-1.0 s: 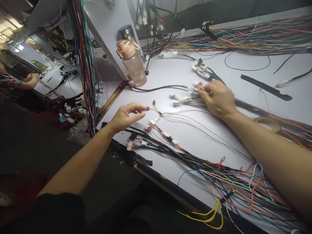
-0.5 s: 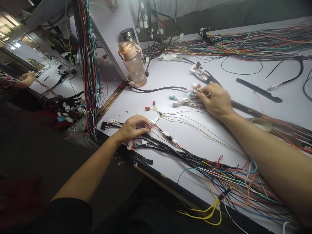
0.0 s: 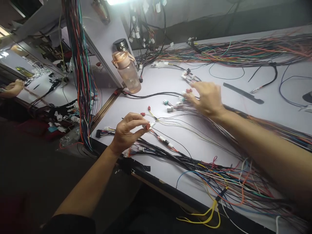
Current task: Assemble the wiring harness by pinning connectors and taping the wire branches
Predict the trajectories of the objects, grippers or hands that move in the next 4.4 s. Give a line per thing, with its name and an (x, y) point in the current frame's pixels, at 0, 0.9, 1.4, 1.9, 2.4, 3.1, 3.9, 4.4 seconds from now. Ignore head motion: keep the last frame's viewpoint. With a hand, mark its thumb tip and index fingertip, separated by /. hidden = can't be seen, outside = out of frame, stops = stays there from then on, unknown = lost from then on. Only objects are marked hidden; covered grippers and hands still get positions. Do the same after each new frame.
red multi-pin connector with black lead: (147, 126) (138, 136) (136, 133) (138, 133) (142, 134) (141, 132) (148, 134) (147, 132)
bundle of yellow-ended wires: (207, 214) (207, 214) (207, 214) (207, 214) (207, 214) (206, 189) (196, 121) (187, 122)
left hand: (148, 130)/(150, 123) (137, 137)/(136, 130) (136, 134)/(134, 127) (139, 131)/(135, 126) (143, 134)/(138, 128) (140, 134)/(138, 126) (149, 137)/(147, 129) (146, 133)/(144, 126)
right hand: (185, 95)/(187, 89) (157, 151)/(164, 158) (157, 154)/(156, 145) unknown

